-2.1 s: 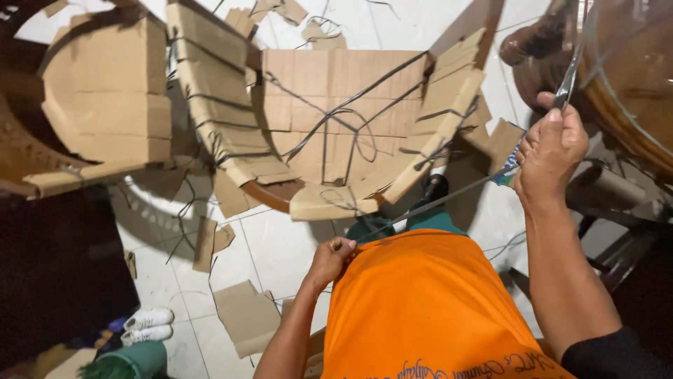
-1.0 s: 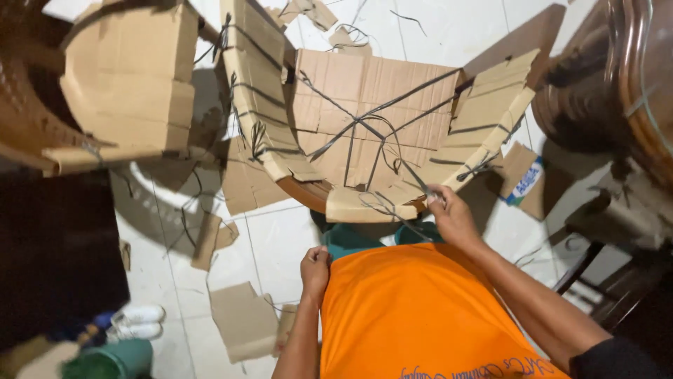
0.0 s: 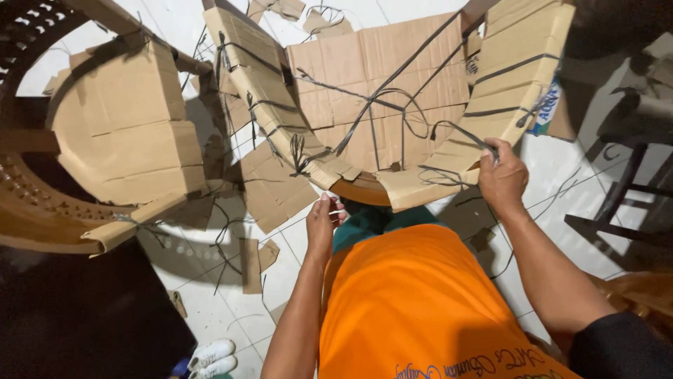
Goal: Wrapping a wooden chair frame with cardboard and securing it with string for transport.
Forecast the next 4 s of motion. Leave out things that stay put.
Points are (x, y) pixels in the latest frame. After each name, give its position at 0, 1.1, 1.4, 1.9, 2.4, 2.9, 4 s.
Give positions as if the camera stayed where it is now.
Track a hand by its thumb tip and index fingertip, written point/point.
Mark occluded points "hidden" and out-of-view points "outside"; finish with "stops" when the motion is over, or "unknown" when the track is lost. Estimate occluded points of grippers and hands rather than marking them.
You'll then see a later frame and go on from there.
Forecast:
black plastic string length: (478, 142) (396, 148) (367, 162) (370, 166) (367, 171) (333, 147) (340, 149)
left hand: (324, 194)/(336, 199) (256, 261)/(262, 263) (222, 283)/(227, 281) (252, 295)/(256, 295) (243, 291)/(250, 290) (186, 249)/(191, 256) (250, 184)/(252, 176)
right hand: (488, 153)/(487, 141) (393, 175)/(394, 164) (374, 174)/(379, 179) (375, 171)/(382, 180) (375, 172)/(384, 183) (343, 159)/(341, 158) (346, 159)/(351, 166)

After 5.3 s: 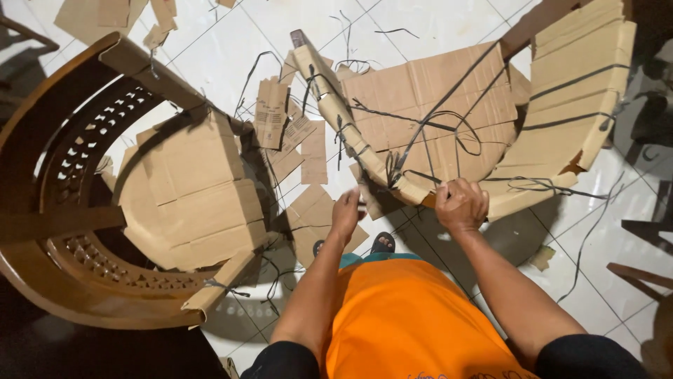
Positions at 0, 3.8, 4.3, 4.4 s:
black plastic string length: (429, 178) (454, 188) (464, 167) (485, 171)
folded rectangular cardboard piece: (270, 114) (269, 123) (251, 118) (259, 118)
left hand: (358, 188)/(355, 191) (259, 149)/(261, 141) (244, 194)/(235, 183) (248, 202)/(237, 191)
right hand: (444, 186)/(447, 194) (471, 190)/(461, 198) (480, 173)/(478, 170) (502, 183)/(492, 175)

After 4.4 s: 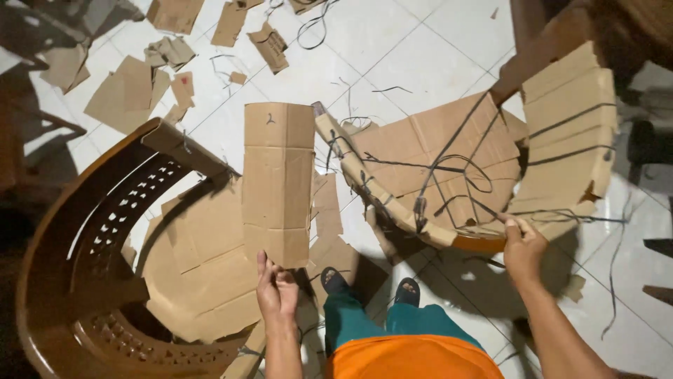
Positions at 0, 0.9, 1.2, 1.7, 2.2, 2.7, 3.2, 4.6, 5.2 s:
black plastic string length: (492, 213) (511, 313) (545, 303) (535, 289) hidden hidden hidden hidden hidden
folded rectangular cardboard piece: (278, 184) (494, 241) (508, 230) (500, 234) (484, 238) (481, 235) (483, 228) (472, 234) (477, 229)
left hand: (272, 263)/(260, 253) (482, 285)/(492, 277) (540, 266)/(528, 248) (550, 252)/(508, 227) (519, 270)/(497, 231) (509, 271)/(501, 233) (516, 276)/(504, 225) (485, 272)/(494, 235) (483, 246)/(486, 238)
right hand: (510, 222)/(499, 216) (522, 290)/(509, 293) (539, 277)/(531, 285) (528, 263)/(521, 273) (503, 277)/(499, 285) (507, 272)/(506, 283) (507, 269)/(506, 279) (541, 321)/(531, 320) (528, 242)/(524, 260)

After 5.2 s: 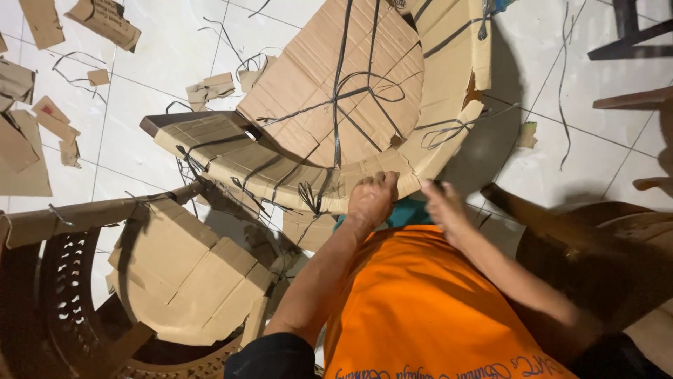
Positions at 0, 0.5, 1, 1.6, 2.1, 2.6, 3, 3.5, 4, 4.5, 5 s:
black plastic string length: hidden hidden hidden (375, 165) (378, 174) (394, 194) (392, 187) (395, 197) (386, 193) stops
left hand: (390, 189)/(389, 182) (378, 197)/(377, 190) (381, 198)/(379, 189) (385, 208)/(377, 188) (387, 208)/(386, 169) (399, 212)/(388, 176) (393, 211)/(397, 172) (400, 209)/(383, 178) (391, 209)/(377, 187) (408, 219)/(381, 181) (400, 212)/(381, 182)
right hand: (421, 179)/(432, 185) (398, 183)/(413, 184) (426, 180)/(427, 192) (389, 199)/(386, 174) (388, 198)/(390, 174) (402, 219)/(397, 209) (392, 194)/(399, 182) (399, 218)/(401, 209) (396, 213)/(391, 199) (398, 219)/(396, 231) (388, 209)/(388, 210)

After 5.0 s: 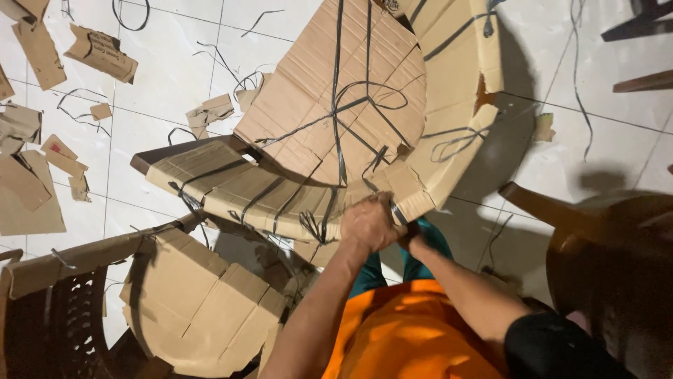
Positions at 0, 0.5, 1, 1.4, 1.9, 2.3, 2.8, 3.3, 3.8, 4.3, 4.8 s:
black plastic string length: (397, 215) (400, 220) (401, 222) (399, 217) (399, 218) (402, 236) (406, 237) (419, 227) (420, 223) (422, 207) (410, 203)
folded rectangular cardboard piece: (393, 194) (390, 189) (390, 191) (392, 194) (396, 196) (403, 201) (403, 204) (396, 199) (396, 197) (396, 198) (396, 203)
left hand: (411, 232)/(387, 199) (415, 230)/(389, 193) (414, 230)/(389, 194) (410, 229)/(396, 190) (411, 231)/(402, 191) (406, 238)/(411, 200) (405, 233)/(415, 226) (412, 220)/(412, 220) (416, 228)/(416, 227) (420, 228)/(413, 231) (413, 224)/(411, 232)
right hand: (399, 225)/(399, 226) (385, 209)/(386, 211) (377, 209)/(380, 210) (389, 219)/(394, 219) (401, 241)/(409, 248) (401, 242)/(408, 255) (410, 246)/(413, 259) (423, 249)/(424, 258) (426, 233)/(429, 237) (445, 209)/(447, 183) (419, 225)/(415, 220)

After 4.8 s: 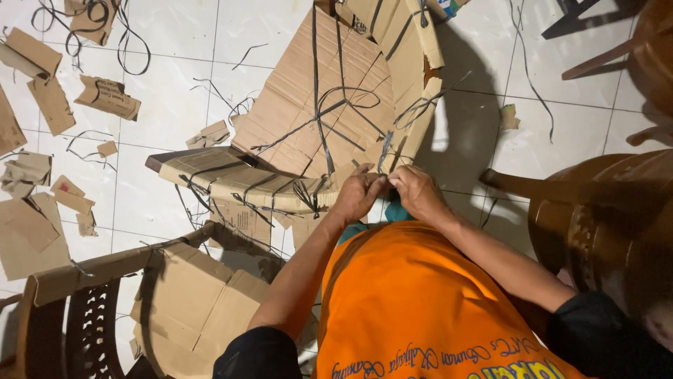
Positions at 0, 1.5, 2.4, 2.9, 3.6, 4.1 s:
black plastic string length: (383, 163) (368, 162) (365, 161) (368, 175) (377, 181) (378, 180)
left hand: (387, 178)/(388, 189) (376, 167)/(374, 175) (372, 167)/(368, 163) (363, 166)/(360, 156) (376, 190)/(370, 174) (377, 180)/(378, 174)
right hand: (393, 182)/(390, 179) (380, 180)/(378, 173) (377, 182)/(372, 172) (379, 189)/(376, 192) (386, 183)/(382, 185) (385, 181)/(381, 184)

